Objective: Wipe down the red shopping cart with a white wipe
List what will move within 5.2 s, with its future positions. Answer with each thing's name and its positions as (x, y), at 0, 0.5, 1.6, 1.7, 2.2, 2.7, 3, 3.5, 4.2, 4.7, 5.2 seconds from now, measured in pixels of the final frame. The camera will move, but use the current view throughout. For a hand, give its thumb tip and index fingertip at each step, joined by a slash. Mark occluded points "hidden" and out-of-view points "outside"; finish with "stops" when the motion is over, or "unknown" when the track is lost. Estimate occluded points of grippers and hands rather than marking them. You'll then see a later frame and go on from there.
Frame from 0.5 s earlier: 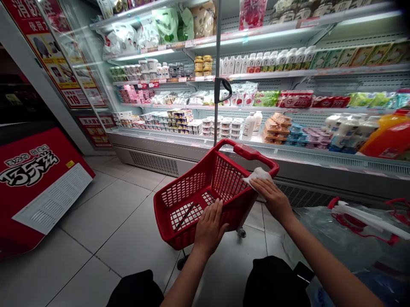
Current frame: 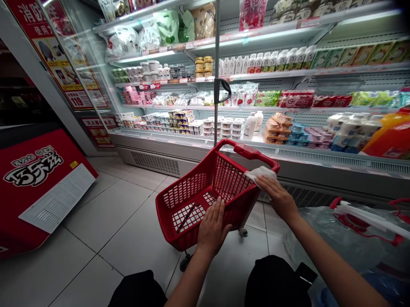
small red shopping cart: (211, 194) (210, 193) (213, 187) (213, 187) (213, 186) (215, 188) (215, 186) (211, 186) (212, 186) (213, 184) (209, 187)
white wipe: (260, 176) (229, 194) (214, 201) (219, 196) (215, 201) (210, 218) (229, 193) (223, 194) (219, 199) (204, 219) (224, 200)
left hand: (229, 222)/(225, 202) (226, 221)/(221, 200) (208, 227)/(204, 207) (197, 225)/(192, 207) (194, 227)/(188, 210) (198, 232)/(194, 214) (198, 228)/(192, 210) (197, 227)/(190, 209) (191, 224)/(187, 203) (194, 222)/(192, 203) (208, 231)/(202, 213)
right hand: (273, 194)/(255, 180) (238, 208)/(225, 198) (223, 216)/(209, 208) (231, 210)/(217, 203) (224, 218)/(207, 207) (207, 225)/(197, 217) (233, 203)/(224, 195) (224, 201)/(216, 191) (223, 205)/(213, 196) (209, 235)/(197, 228) (228, 211)/(217, 200)

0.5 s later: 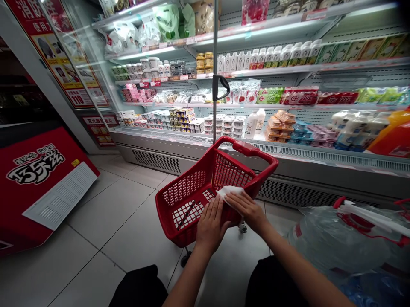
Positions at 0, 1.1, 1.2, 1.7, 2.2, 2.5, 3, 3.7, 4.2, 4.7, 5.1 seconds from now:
small red shopping cart: (210, 192) (213, 186) (213, 186) (213, 185) (215, 187) (216, 185) (211, 185) (212, 184) (213, 183) (210, 186) (209, 187)
white wipe: (229, 194) (214, 200) (219, 195) (215, 200) (210, 217) (230, 192) (224, 193) (219, 198) (204, 218) (225, 199) (226, 206)
left hand: (226, 221)/(222, 200) (208, 226)/(204, 206) (197, 225)/(192, 206) (194, 226)/(188, 209) (198, 231)/(194, 213) (198, 227)/(192, 210) (197, 226)/(190, 208) (191, 223)/(187, 202) (194, 221)/(192, 202) (208, 230)/(203, 212) (198, 225)/(197, 204)
right hand: (238, 207)/(226, 197) (224, 215)/(209, 207) (232, 209)/(218, 202) (225, 217)/(208, 206) (207, 224)/(197, 216) (234, 202)/(224, 194) (225, 200)/(216, 190) (223, 204)/(213, 195) (209, 234)/(197, 227) (228, 210)/(217, 199) (234, 222)/(225, 213)

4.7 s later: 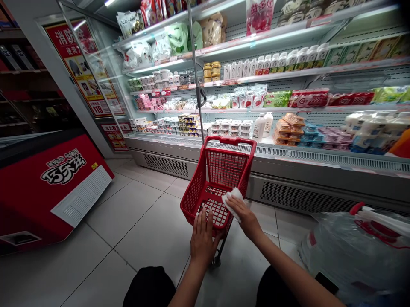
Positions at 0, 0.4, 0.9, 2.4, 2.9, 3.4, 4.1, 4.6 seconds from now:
small red shopping cart: (218, 188) (217, 188) (215, 185) (205, 182) (207, 183) (210, 185) (216, 187) (218, 188)
white wipe: (233, 200) (234, 207) (227, 216) (223, 213) (230, 208) (245, 206) (244, 198) (242, 196)
left hand: (216, 230)/(211, 212) (207, 225)/(206, 204) (213, 219)/(208, 201) (210, 223)/(215, 202) (212, 216)/(219, 197) (205, 204)/(212, 185) (205, 203)/(210, 185) (191, 199)/(198, 181)
right hand: (236, 211)/(225, 200) (243, 223)/(233, 214) (234, 231)/(220, 218) (232, 226)/(217, 213) (240, 225)/(226, 206) (256, 227)/(242, 206) (254, 219)/(239, 196) (251, 209)/(239, 192)

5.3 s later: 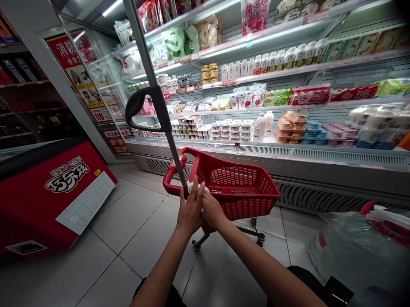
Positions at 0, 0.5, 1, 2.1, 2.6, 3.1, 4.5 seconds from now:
small red shopping cart: (223, 191) (223, 191) (224, 191) (219, 191) (220, 192) (214, 191) (206, 189)
white wipe: (200, 189) (226, 197) (218, 196) (234, 201) (221, 204) (250, 209) (235, 208)
left hand: (201, 206)/(205, 184) (199, 207)/(203, 186) (207, 207)/(209, 186) (201, 207)/(206, 187) (212, 209)/(217, 191) (214, 214)/(216, 192) (210, 213)/(214, 191)
right hand: (204, 205)/(191, 188) (237, 210)/(223, 193) (224, 208)/(213, 192) (247, 213)/(234, 195) (228, 212)/(215, 193) (261, 219)/(247, 198) (250, 224)/(235, 203)

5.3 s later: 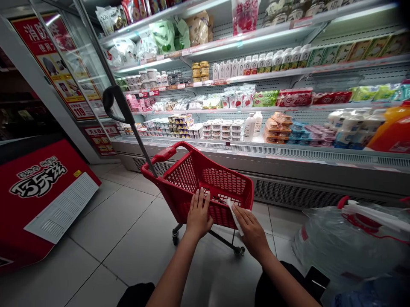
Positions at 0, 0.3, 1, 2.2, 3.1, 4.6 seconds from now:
small red shopping cart: (200, 188) (201, 189) (197, 185) (193, 185) (191, 187) (209, 196)
white wipe: (234, 212) (232, 217) (230, 214) (225, 203) (222, 207) (212, 214)
left hand: (208, 215)/(209, 192) (220, 225)/(223, 201) (218, 229)/(223, 206) (196, 232)/(198, 209) (201, 239)/(207, 216) (199, 242)/(190, 221)
right hand: (249, 230)/(234, 206) (244, 239)/(227, 215) (243, 232)/(225, 216) (236, 219)/(220, 204) (232, 215)/(218, 209) (221, 223)/(208, 217)

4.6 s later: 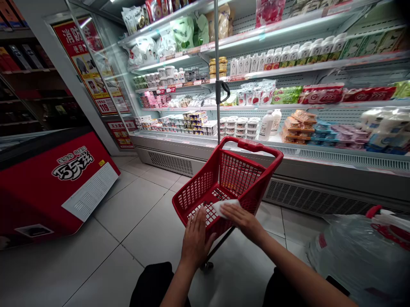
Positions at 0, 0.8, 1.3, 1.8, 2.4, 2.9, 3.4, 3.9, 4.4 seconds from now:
white wipe: (225, 207) (245, 188) (243, 191) (238, 195) (255, 184) (258, 180) (235, 194) (251, 183) (252, 180)
left hand: (212, 232)/(205, 211) (209, 226)/(202, 206) (221, 221)/(216, 201) (230, 214)/(225, 194) (228, 216)/(224, 196) (227, 217)/(223, 197) (229, 215)/(224, 195) (230, 213)/(224, 193) (216, 216)/(213, 198)
right hand: (234, 217)/(221, 209) (252, 203)/(239, 190) (250, 204)/(236, 193) (242, 206)/(229, 195) (262, 203)/(246, 186) (269, 200)/(251, 183) (243, 206)/(230, 194) (254, 194)/(242, 184) (259, 190)/(246, 179)

